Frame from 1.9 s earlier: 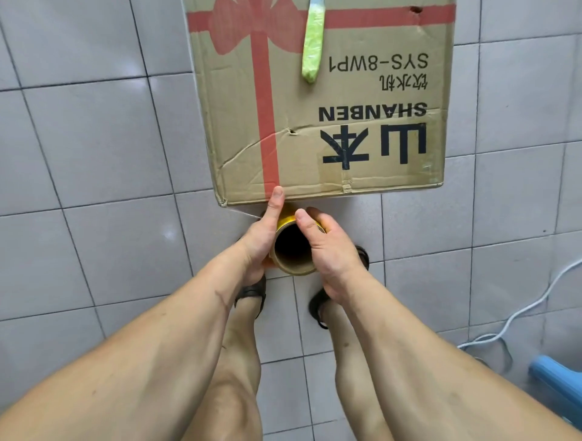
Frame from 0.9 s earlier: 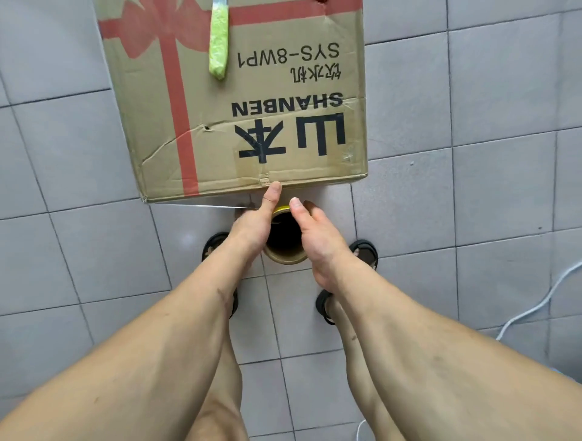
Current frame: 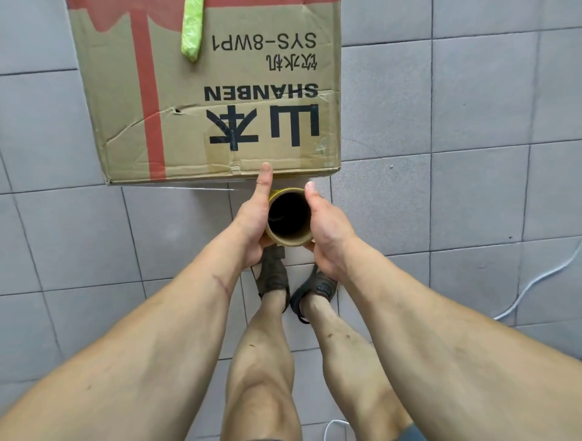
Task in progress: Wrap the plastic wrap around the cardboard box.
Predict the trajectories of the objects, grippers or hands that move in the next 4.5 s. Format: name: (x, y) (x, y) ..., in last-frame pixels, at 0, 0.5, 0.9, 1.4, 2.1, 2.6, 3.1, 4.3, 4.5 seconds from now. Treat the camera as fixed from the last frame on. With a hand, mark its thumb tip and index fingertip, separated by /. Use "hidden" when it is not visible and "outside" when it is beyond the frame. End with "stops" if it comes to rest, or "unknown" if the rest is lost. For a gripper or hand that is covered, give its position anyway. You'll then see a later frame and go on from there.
yellow roll of plastic wrap: (290, 216) (314, 228) (338, 219) (366, 195) (380, 191) (392, 169) (397, 153) (383, 119) (378, 121)
left hand: (271, 163)/(295, 208) (302, 172)/(318, 214) (314, 165)/(337, 205) (350, 148)/(346, 186) (347, 141)/(383, 172) (344, 129)/(363, 158) (328, 145)/(339, 163) (307, 185)/(313, 161) (305, 175)/(315, 145)
right hand: (304, 183)/(294, 199) (318, 188)/(317, 197) (338, 181)/(339, 186) (366, 163)/(356, 169) (371, 165)/(367, 161) (381, 138)/(376, 144) (380, 122)/(375, 120) (356, 103)/(348, 110) (351, 103)/(346, 114)

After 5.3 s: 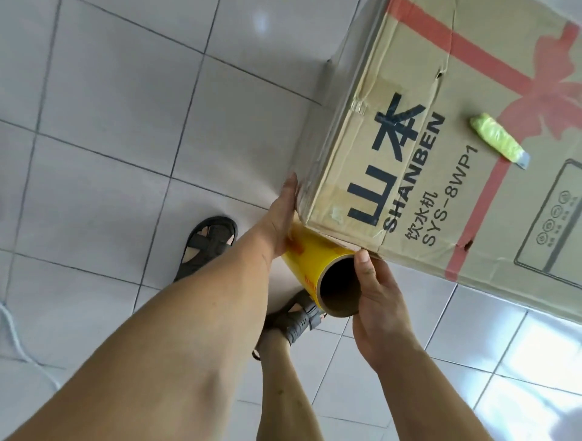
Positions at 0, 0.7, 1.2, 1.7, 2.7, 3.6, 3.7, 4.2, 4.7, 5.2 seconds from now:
yellow roll of plastic wrap: (326, 271) (353, 292) (380, 302) (398, 307) (457, 313) (493, 329) (501, 335) (507, 340) (533, 349) (547, 358)
left hand: (291, 170)/(313, 195) (373, 230)/(362, 261) (424, 252)/(386, 275) (440, 253)/(398, 278) (483, 273)/(445, 288) (524, 281)/(483, 309) (542, 290)/(483, 310) (562, 304)/(486, 309) outside/(508, 315) (581, 312)/(537, 332)
right hand: (360, 254)/(348, 243) (383, 266)/(361, 258) (414, 279)/(390, 268) (445, 287)/(403, 275) (501, 294)/(460, 286) (546, 309)/(491, 299) (540, 308)/(502, 309) (553, 320)/(503, 310) (578, 335)/(523, 316) outside/(544, 329)

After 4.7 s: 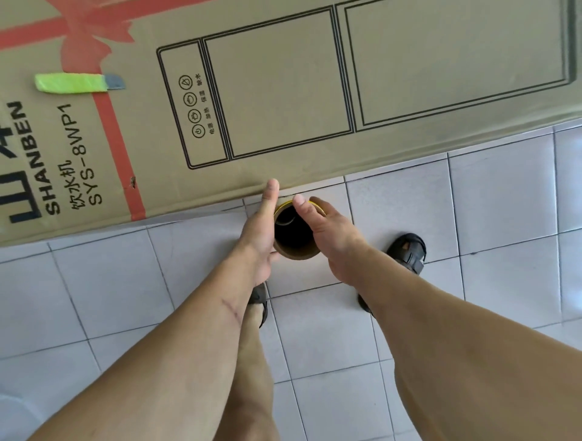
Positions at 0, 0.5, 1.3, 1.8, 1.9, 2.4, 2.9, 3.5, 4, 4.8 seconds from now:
yellow roll of plastic wrap: (296, 227) (320, 228) (379, 209) (392, 210) (397, 215) (418, 208) (442, 197) (472, 189) (502, 183) (558, 162)
left hand: (279, 167)/(293, 205) (301, 166)/(328, 205) (358, 154)/(373, 190) (377, 154)/(399, 191) (384, 156)/(399, 192) (415, 147)/(409, 186) (452, 124)/(425, 176) (456, 124)/(468, 171) (484, 125)/(493, 168) (554, 109)/(532, 144)
right hand: (290, 193)/(301, 198) (323, 187)/(316, 200) (400, 166)/(377, 179) (405, 168)/(391, 176) (405, 172)/(397, 175) (428, 163)/(421, 171) (462, 153)/(442, 167) (499, 148)/(474, 155) (537, 139)/(501, 152) outside/(553, 129)

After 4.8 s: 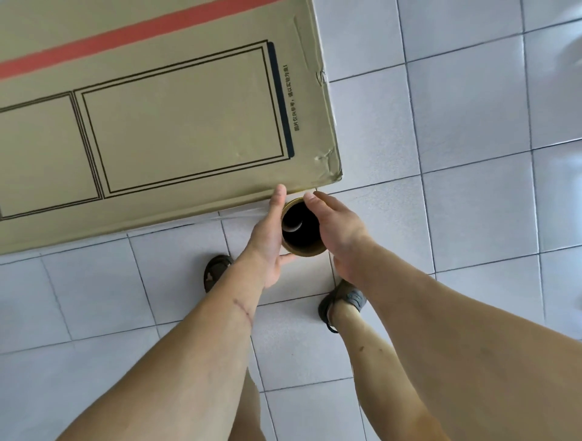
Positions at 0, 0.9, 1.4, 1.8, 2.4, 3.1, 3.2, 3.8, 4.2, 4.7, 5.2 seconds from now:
yellow roll of plastic wrap: (303, 227) (339, 222) (361, 211) (383, 192) (391, 163) (382, 125) (384, 115) (380, 76) (371, 45) outside outside
left hand: (280, 181)/(301, 205) (318, 160)/(342, 195) (327, 154)/(362, 184) (337, 138)/(372, 169) (326, 139)/(365, 146) (319, 146)/(346, 123) (321, 142)/(353, 111) (307, 103)/(343, 88) (309, 83)/(342, 59) (299, 32)/(332, 23) (290, 4)/outside
right hand: (304, 193)/(307, 194) (336, 187)/(341, 189) (356, 165)/(351, 176) (371, 148)/(365, 160) (368, 125)/(369, 134) (353, 87)/(351, 96) (353, 74)/(350, 93) (333, 53)/(339, 69) (321, 22)/(327, 42) outside/(322, 6) outside

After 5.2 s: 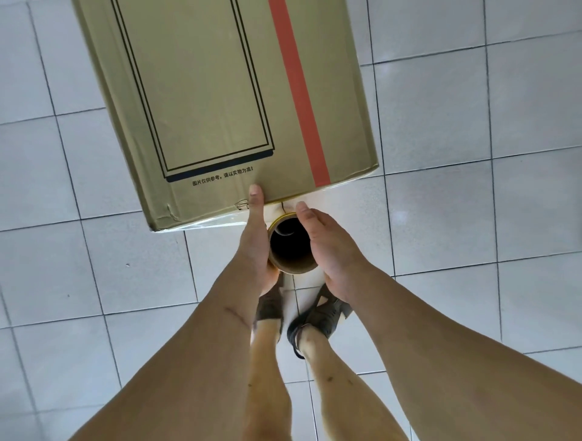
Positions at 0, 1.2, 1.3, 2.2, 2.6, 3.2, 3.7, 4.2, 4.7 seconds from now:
yellow roll of plastic wrap: (292, 243) (356, 224) (370, 224) (412, 204) (428, 193) (441, 158) (448, 137) (432, 102) (437, 75)
left hand: (255, 183)/(293, 215) (310, 168)/(352, 197) (331, 158)/(359, 199) (382, 144)/(389, 185) (370, 153)/(402, 177) (374, 146)/(410, 151) (375, 147)/(411, 137) (386, 131)/(396, 124) (381, 127)/(404, 82)
right hand: (299, 200)/(300, 207) (354, 179)/(356, 185) (359, 181)/(368, 179) (400, 155)/(391, 167) (414, 154)/(405, 155) (434, 115)/(416, 127) (427, 105)/(415, 110) (411, 74)/(419, 87) (403, 65)/(399, 76)

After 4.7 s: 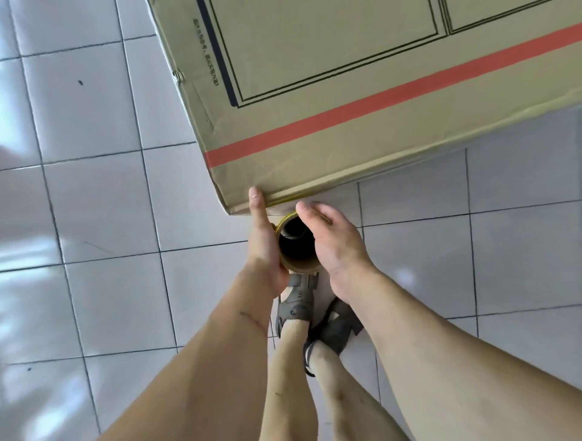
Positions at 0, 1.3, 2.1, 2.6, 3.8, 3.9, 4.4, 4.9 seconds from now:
yellow roll of plastic wrap: (300, 241) (383, 228) (413, 209) (432, 212) (493, 190) (493, 191) (507, 163) (504, 159)
left hand: (253, 189)/(308, 222) (361, 184)/(368, 206) (426, 163)/(405, 188) (439, 174)/(424, 195) (528, 140)/(478, 169) (527, 147)/(489, 173) (514, 141)/(506, 161) (529, 128)/(483, 151)
right hand: (301, 201)/(301, 206) (385, 181)/(380, 191) (427, 161)/(410, 170) (443, 161)/(426, 180) (517, 137)/(490, 160) (520, 142)/(491, 161) (521, 114)/(514, 132) (520, 112)/(524, 129)

